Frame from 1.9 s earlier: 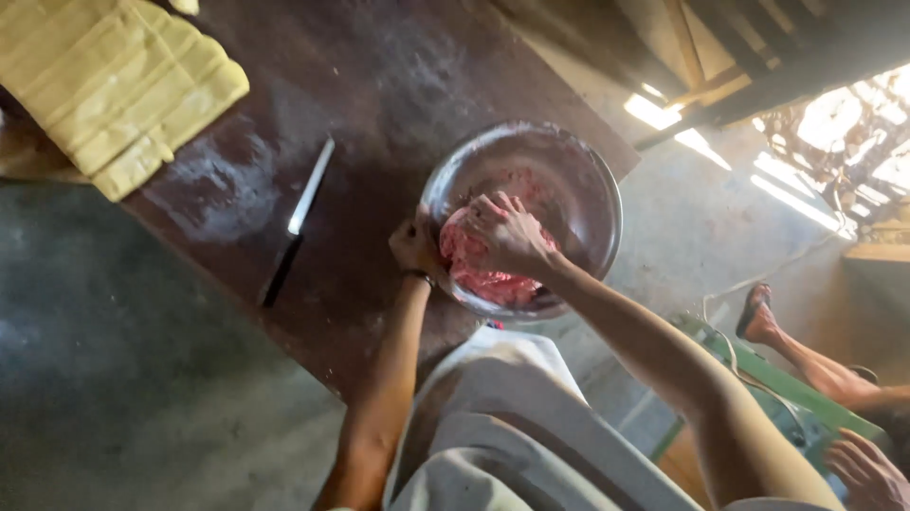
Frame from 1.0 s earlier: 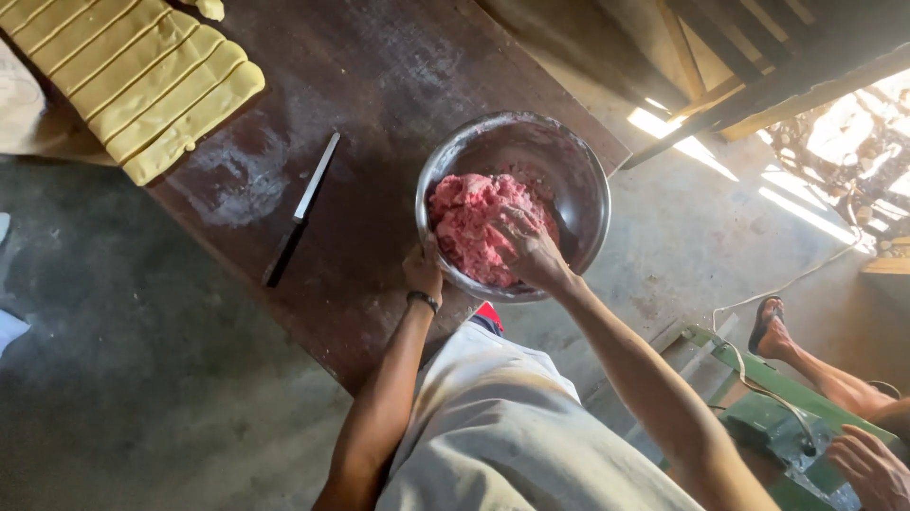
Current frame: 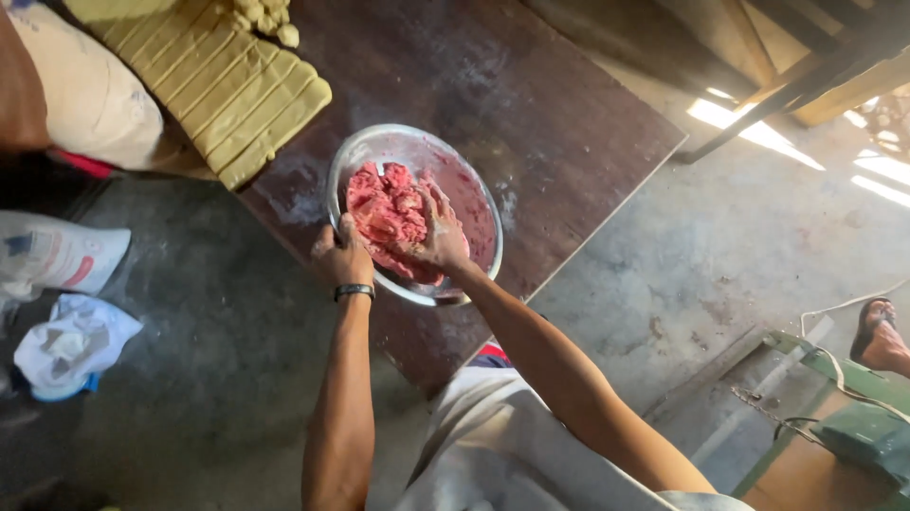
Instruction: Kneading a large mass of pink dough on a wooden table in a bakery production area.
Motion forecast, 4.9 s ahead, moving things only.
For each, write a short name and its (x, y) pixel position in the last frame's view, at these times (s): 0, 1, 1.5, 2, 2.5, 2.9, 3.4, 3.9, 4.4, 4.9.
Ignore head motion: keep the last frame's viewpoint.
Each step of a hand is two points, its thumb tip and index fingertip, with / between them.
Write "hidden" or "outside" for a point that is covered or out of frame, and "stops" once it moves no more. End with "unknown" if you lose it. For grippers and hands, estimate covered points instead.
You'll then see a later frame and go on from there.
stainless steel mixing bowl: (415, 213) (467, 121) (467, 115) (462, 129) (454, 118) (451, 121) (420, 144) (408, 151) (401, 166) (395, 179)
mass of pink dough: (395, 220) (502, 181) (515, 156) stops
left hand: (345, 217)/(346, 233) (461, 91)/(454, 110) (444, 99)/(436, 107) (427, 115)/(421, 124) (426, 112)/(416, 131) (440, 153)/(438, 166) (393, 176)/(389, 190) (358, 194)/(357, 201) (354, 213)/(353, 222) (343, 237)/(346, 253)
right hand: (393, 250)/(417, 185) (549, 172)/(537, 164) (443, 166)/(439, 153) (405, 180)/(406, 154) (397, 209)/(394, 184) (405, 192)/(418, 148) (381, 210)/(380, 184) (364, 243)/(356, 233) (428, 254)/(415, 241) (410, 274)/(399, 256)

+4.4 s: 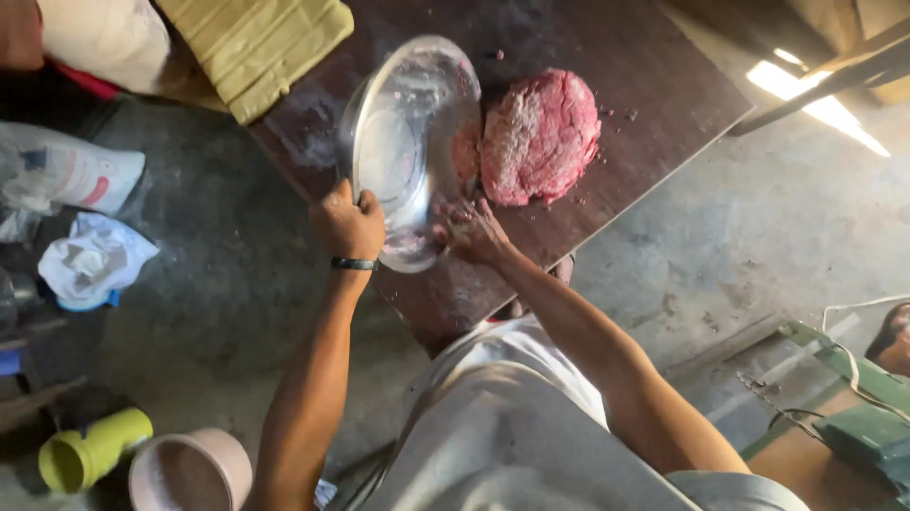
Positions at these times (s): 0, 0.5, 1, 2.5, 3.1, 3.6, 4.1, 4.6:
stainless steel mixing bowl: (411, 152) (404, 166) (398, 176) (397, 198) (393, 202) (383, 203) (389, 199) (390, 165)
left hand: (358, 201)/(356, 211) (345, 225)/(346, 244) (339, 234)/(338, 258) (363, 179)/(352, 207) (353, 183)/(343, 212) (322, 191)/(331, 218) (342, 194)/(333, 231) (388, 207)/(374, 250)
right hand: (436, 236)/(423, 222) (414, 262)/(404, 240) (415, 263)/(420, 247) (456, 184)/(439, 171) (399, 157)/(383, 140) (396, 212)/(396, 204) (397, 229)/(403, 220) (381, 231)/(390, 180)

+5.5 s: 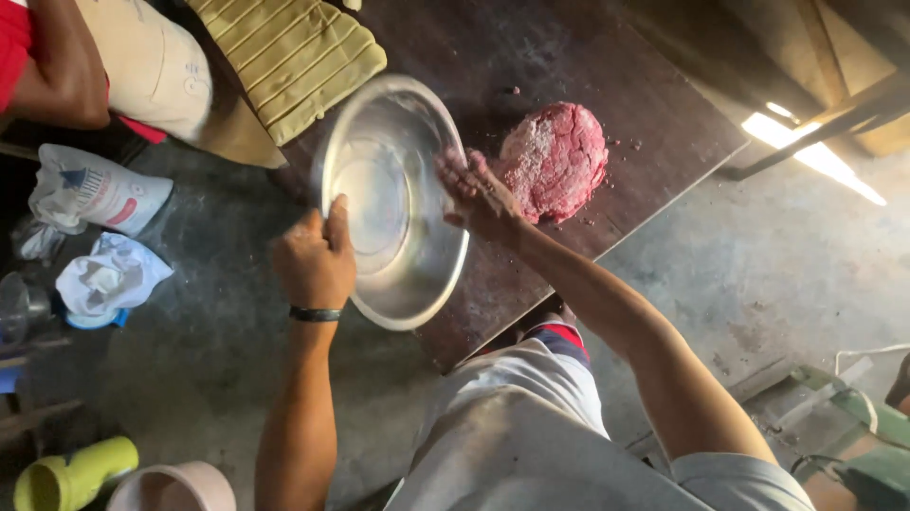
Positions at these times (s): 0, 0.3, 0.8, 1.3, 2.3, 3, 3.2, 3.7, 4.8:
stainless steel mixing bowl: (391, 202) (380, 182) (379, 190) (373, 184) (386, 156) outside outside outside outside
mass of pink dough: (553, 162) (553, 162) (553, 162) (553, 162) (553, 162) (563, 134) stops
left hand: (338, 199)/(328, 239) (340, 207)/(339, 249) (350, 204)/(349, 242) (352, 191)/(346, 219) (377, 177)/(374, 198) outside/(332, 16) outside (472, 77)/(452, 90) (469, 31)/(467, 43)
right hand: (440, 207)/(438, 153) (454, 214)/(445, 184) (438, 229)/(437, 200) (449, 214)/(437, 180) (440, 243)/(424, 205) (549, 159)/(553, 138) (609, 127)/(615, 148) (650, 101)/(650, 120) (659, 134)/(651, 164)

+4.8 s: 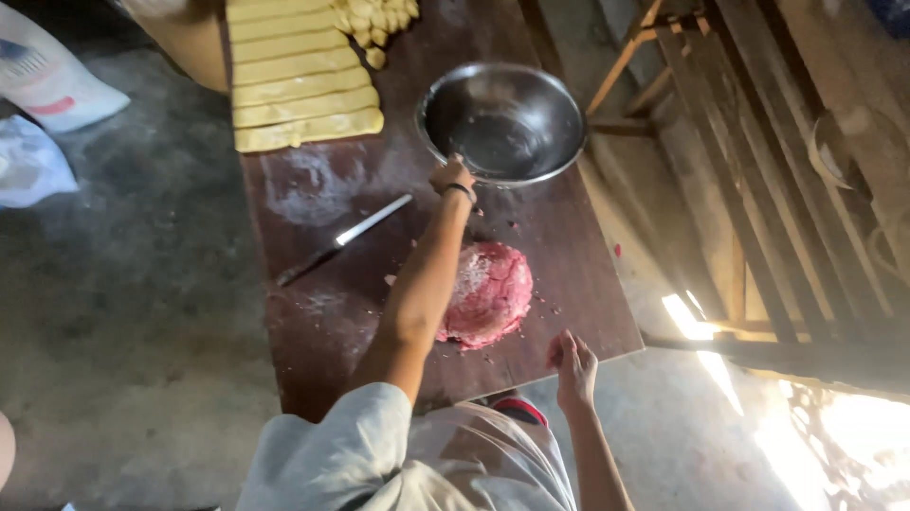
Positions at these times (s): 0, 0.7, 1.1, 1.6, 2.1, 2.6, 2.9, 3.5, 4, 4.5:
stainless steel mixing bowl: (500, 125) (484, 135) stops
mass of pink dough: (485, 294) (466, 287) (451, 287) (447, 289) (478, 302) (483, 300) (467, 299) (462, 305) (463, 306) (439, 306)
left hand: (454, 151)/(450, 158) (406, 295)/(373, 273) (438, 292)/(410, 273) (435, 295)/(440, 269) (457, 270)/(453, 246) (472, 242)/(479, 250) (454, 309)/(460, 285) (458, 300)/(459, 277) (514, 292)/(504, 269) (471, 285)/(471, 279)
right hand: (565, 328)/(550, 349) (462, 230)/(456, 219) (480, 248)/(475, 243) (443, 300)/(451, 286) (464, 297)/(466, 288) (473, 273)/(473, 256) (450, 336)/(453, 301) (476, 330)/(468, 328) (539, 291)/(529, 309) (477, 289)/(487, 304)

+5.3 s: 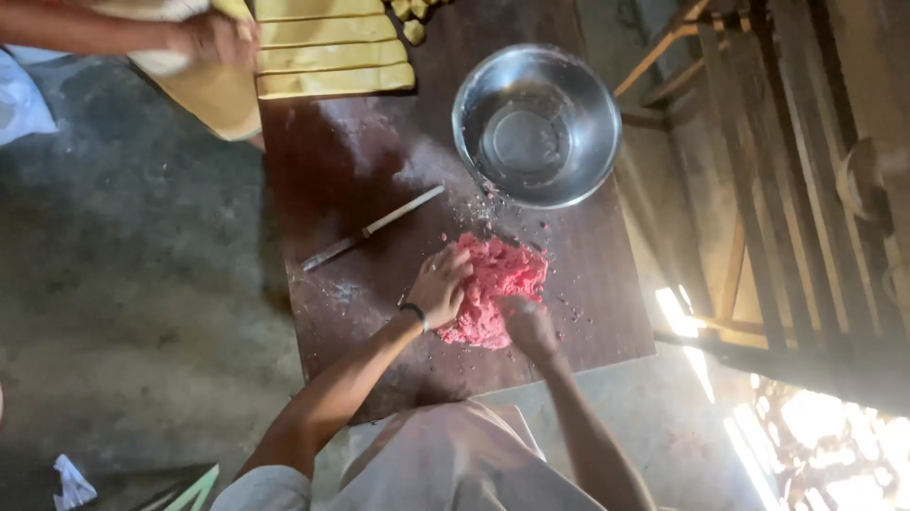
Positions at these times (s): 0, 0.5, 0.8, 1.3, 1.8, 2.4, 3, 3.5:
mass of pink dough: (491, 291) (485, 305) (485, 299) (473, 299) (478, 314) (474, 311) (490, 323) (479, 300)
left hand: (468, 288)/(476, 266) (490, 245)/(484, 231) (475, 262)/(487, 253) (462, 319)/(470, 294) (435, 289)/(422, 260) (445, 268)/(448, 245) (467, 327)/(459, 309) (464, 305)/(457, 285)
right hand: (511, 315)/(504, 300) (511, 250)/(504, 242) (466, 287)/(479, 268) (453, 337)/(457, 311) (480, 260)/(487, 236) (471, 251)/(482, 250) (464, 329)/(473, 311) (465, 319)/(477, 308)

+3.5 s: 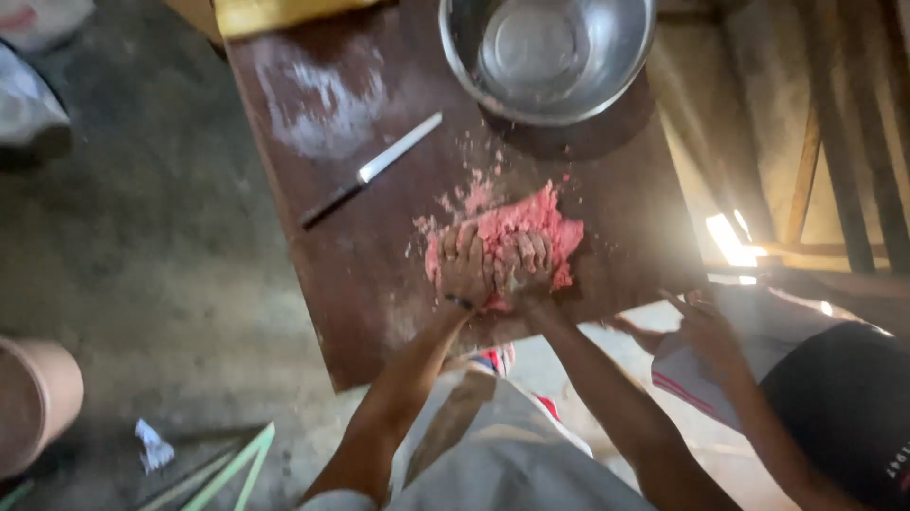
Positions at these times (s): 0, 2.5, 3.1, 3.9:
mass of pink dough: (506, 250) (484, 230) (484, 230) (472, 233)
left hand: (489, 256)/(480, 235) (500, 177)/(497, 175) (498, 108)/(503, 114) (424, 196)/(427, 189)
right hand: (493, 271)/(505, 258) (517, 164)/(509, 169) (503, 90)/(504, 97) (470, 188)/(459, 180)

